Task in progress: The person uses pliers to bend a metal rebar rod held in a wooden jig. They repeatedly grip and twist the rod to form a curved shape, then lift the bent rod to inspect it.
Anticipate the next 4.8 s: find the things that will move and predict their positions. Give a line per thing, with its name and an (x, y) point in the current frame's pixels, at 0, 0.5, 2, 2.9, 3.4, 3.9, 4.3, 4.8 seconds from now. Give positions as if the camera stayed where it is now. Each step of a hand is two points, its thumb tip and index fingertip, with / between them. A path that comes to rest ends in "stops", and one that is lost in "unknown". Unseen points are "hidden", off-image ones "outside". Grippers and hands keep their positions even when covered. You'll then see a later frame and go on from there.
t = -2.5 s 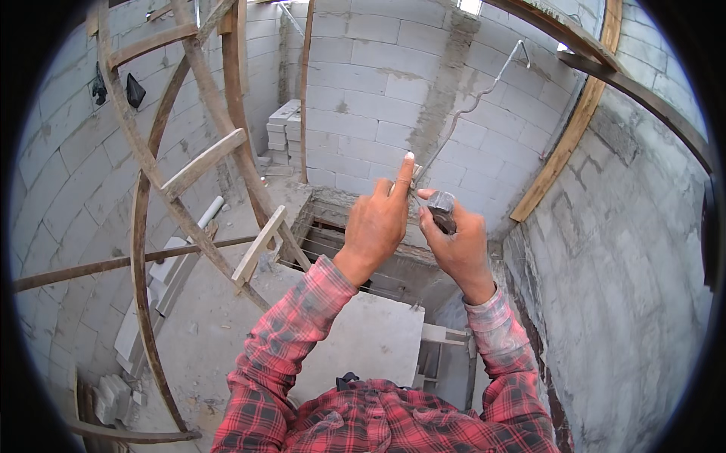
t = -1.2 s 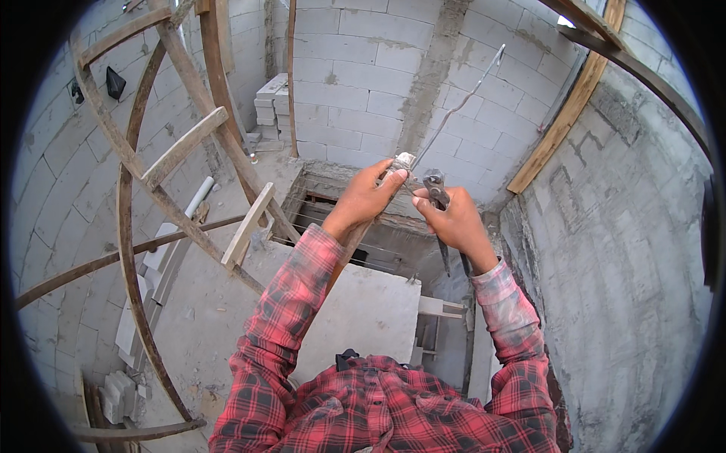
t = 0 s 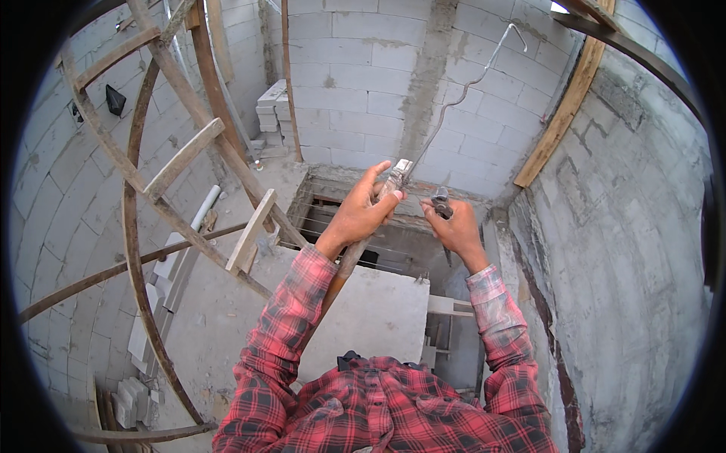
steel pincer pliers with black and yellow handles: (442, 210) (450, 215) (413, 238) (418, 181) (424, 266) (453, 348) (429, 314) (404, 229)
wooden pole with bent metal hook rod: (394, 181) (394, 185) (387, 188) (368, 164) (364, 163) (353, 161) (360, 164) (362, 161)
thin tie wire: (415, 196) (420, 198) (398, 213) (387, 174) (379, 172) (368, 185) (371, 187) (373, 181)
left hand: (396, 194)/(394, 166) (399, 203)/(382, 156) (397, 195)/(397, 193) (376, 175)/(373, 186) (370, 173)/(370, 182) (358, 169)/(367, 176) (354, 165)/(368, 177) (361, 163)/(369, 181)
right hand: (425, 207)/(427, 210) (434, 213)/(437, 214) (391, 237)/(391, 227) (393, 179)/(393, 188) (438, 230)/(419, 231) (460, 330)/(453, 323) (428, 343)/(429, 303) (425, 265)/(406, 215)

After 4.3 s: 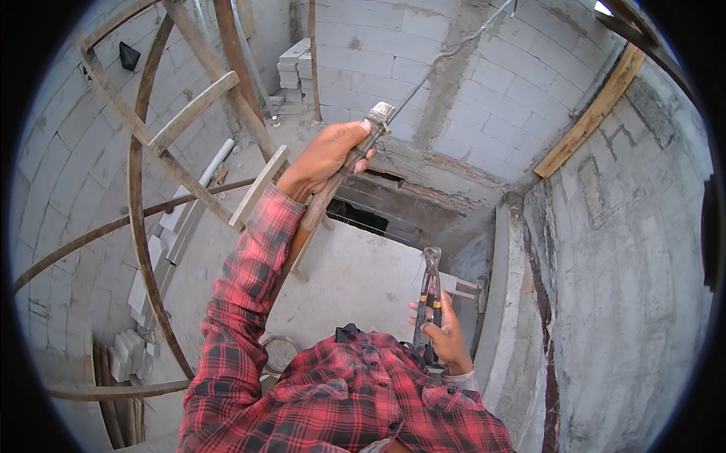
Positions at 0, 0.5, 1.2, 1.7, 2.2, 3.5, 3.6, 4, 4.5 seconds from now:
steel pincer pliers with black and yellow handles: (431, 294) (416, 200) (424, 190) (426, 193) (440, 190) (446, 200) (453, 207) (463, 225) (473, 178)
wooden pole with bent metal hook rod: (374, 123) (377, 120) (373, 120) (381, 123) (385, 125) (395, 128) (397, 128) (413, 135) (402, 128)
thin tie wire: (385, 149) (387, 143) hidden hidden hidden hidden hidden hidden (387, 215)
left hand: (368, 123)/(382, 139) (376, 122)/(383, 142) (377, 125)/(379, 145) (383, 129)/(383, 151) (388, 131)/(390, 152) (403, 127)/(399, 156) (405, 126)/(400, 158) (416, 137)/(408, 168) (405, 133)/(399, 163)
right hand: (425, 326)/(433, 282) (434, 243)/(420, 185) (438, 214)/(422, 170) (445, 212)/(420, 177) (459, 209)/(434, 171) (462, 219)/(437, 185) (464, 224)/(438, 192) (477, 260)/(435, 239) (504, 217)/(505, 168)

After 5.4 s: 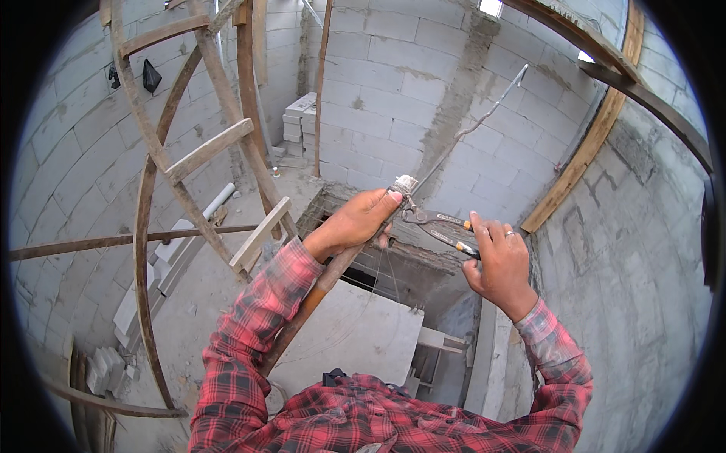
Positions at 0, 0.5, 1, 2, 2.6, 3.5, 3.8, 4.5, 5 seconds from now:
steel pincer pliers with black and yellow handles: (451, 230) (432, 252) (422, 265) (415, 249) (433, 224) (420, 252) (429, 251) (415, 259) (426, 258)
wooden pole with bent metal hook rod: (398, 191) (398, 195) (395, 194) (374, 182) (370, 182) (380, 190) (379, 193) (377, 190) (385, 194)
thin tie wire: (386, 260) (475, 208) (476, 182) hidden (375, 120) (360, 159) (355, 172) (380, 129) (378, 139)
left hand: (399, 192)/(399, 215) (397, 197)/(394, 220) (390, 192)/(385, 217) (373, 183)/(371, 210) (371, 184)/(371, 208) (380, 194)/(375, 216) (373, 202)/(383, 202) (383, 197)/(377, 212) (387, 201)/(383, 216)
right hand: (470, 263)/(472, 223) (436, 280)/(432, 276) (431, 275)/(411, 294) (417, 286)/(411, 289) (456, 253)/(460, 214) (427, 276)/(417, 277) (436, 276)/(437, 252) (412, 298)/(408, 298) (438, 284)/(428, 272)

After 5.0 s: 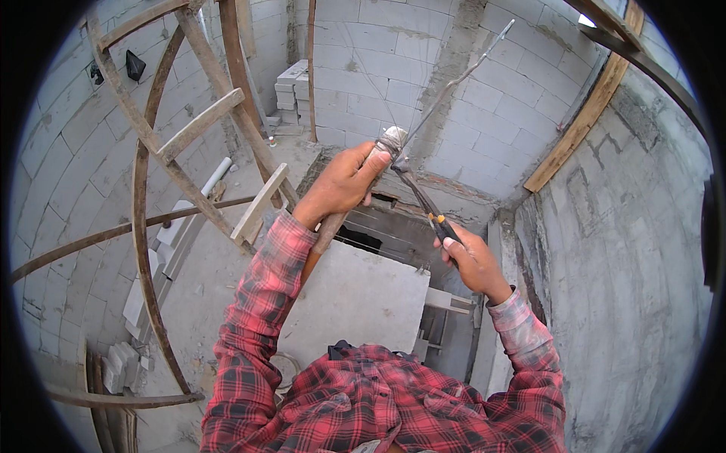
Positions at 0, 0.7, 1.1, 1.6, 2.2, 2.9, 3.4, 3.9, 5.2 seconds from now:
steel pincer pliers with black and yellow handles: (432, 213) (435, 275) (432, 260) (406, 266) (396, 271) (417, 258) (379, 273) (438, 255) (504, 140)
wooden pole with bent metal hook rod: (386, 146) (349, 137) (378, 154) (387, 162) (380, 159) (382, 162) (387, 167) (371, 156) (406, 179)
thin tie wire: (374, 91) (354, 200) (391, 195) (388, 204) (382, 206) (385, 217) (387, 209) (391, 201) hidden
left hand: (389, 153)/(384, 169) (361, 153)/(357, 143) (384, 226)/(392, 181) (394, 199)/(392, 204) (386, 192)/(380, 203) (391, 195)/(376, 209) (395, 196)/(380, 210) (374, 183)/(360, 205) (421, 199)/(420, 184)
right hand: (447, 240)/(435, 227) (443, 299)/(430, 277) (434, 289)/(434, 265) (406, 297)/(402, 278) (395, 310)/(382, 284) (425, 282)/(442, 253) (385, 300)/(380, 280) (433, 281)/(436, 260) (485, 133)/(469, 136)

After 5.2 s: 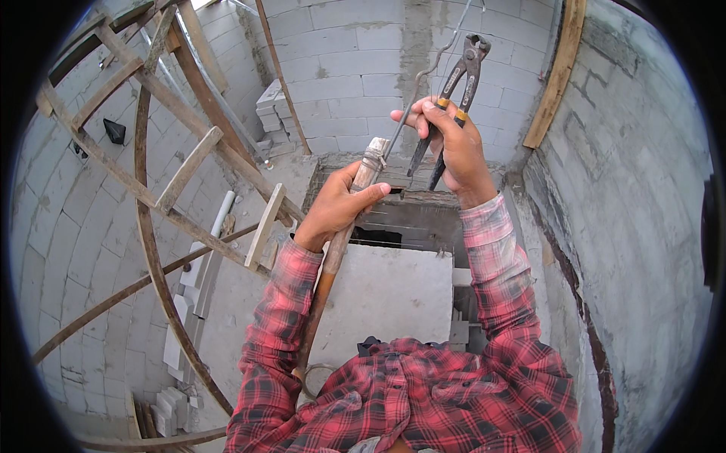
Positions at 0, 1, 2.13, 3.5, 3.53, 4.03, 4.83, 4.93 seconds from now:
steel pincer pliers with black and yellow handles: (454, 102) (517, 166) (478, 220) (460, 256) (460, 254) (462, 235) (466, 251) (468, 251)
wooden pole with bent metal hook rod: (368, 171) (383, 174) (397, 187) (405, 202) (405, 200) (407, 199) (412, 205) (412, 202)
thin tie wire: hidden hidden (425, 192) (413, 230) (413, 229) (415, 227) (415, 248) (416, 248)
left hand: (388, 187)/(388, 172) (391, 191)/(396, 185) (386, 205)/(381, 167) (389, 233)/(392, 212) (391, 234)/(392, 212) (397, 239)/(391, 208) (391, 249)/(392, 227) (393, 246)/(392, 224)
right hand: (431, 102)/(417, 110) (499, 148)/(491, 148) (459, 204)/(453, 199) (436, 241)/(431, 236) (436, 241)/(431, 236) (440, 222)/(437, 222) (443, 238)/(437, 236) (444, 239)/(438, 237)

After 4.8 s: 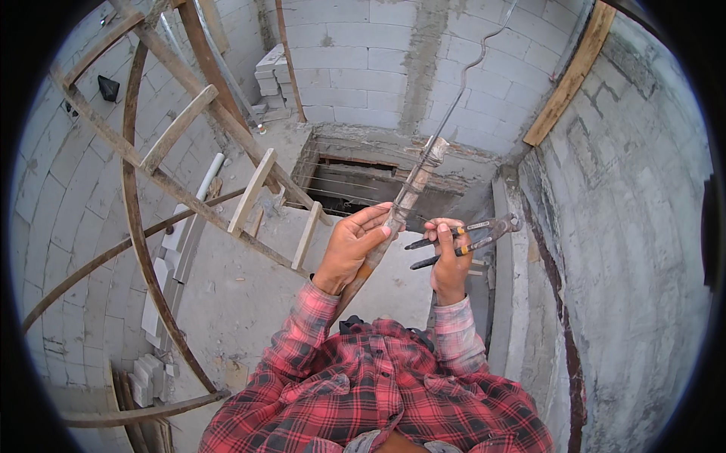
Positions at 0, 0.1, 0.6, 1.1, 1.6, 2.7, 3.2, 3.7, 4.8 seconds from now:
steel pincer pliers with black and yellow handles: (465, 240) (467, 240) (451, 240) (404, 251) (382, 243) (395, 249) (440, 225) (420, 240) (427, 317)
wooden pole with bent metal hook rod: (415, 185) (415, 181) (416, 183) (413, 176) (408, 176) (407, 185) (407, 183) (409, 183) (381, 167)
thin tie wire: (413, 230) (413, 230) (408, 223) (377, 223) hidden hidden (398, 241) hidden (372, 221)
left hand: (387, 229)/(390, 205) (390, 226)/(390, 202) (394, 231)/(387, 198) (390, 229)/(384, 193) (390, 229)/(397, 206) (392, 212)/(396, 195) (401, 211)/(402, 222) (400, 211)/(404, 220) (372, 197)/(375, 203)
right hand: (443, 224)/(437, 221) (443, 224)/(437, 221) (424, 233)/(423, 220) (409, 233)/(399, 221) (406, 227)/(393, 214) (410, 242)/(403, 227) (418, 233)/(424, 222) (411, 236)/(418, 223) (430, 334)/(425, 316)

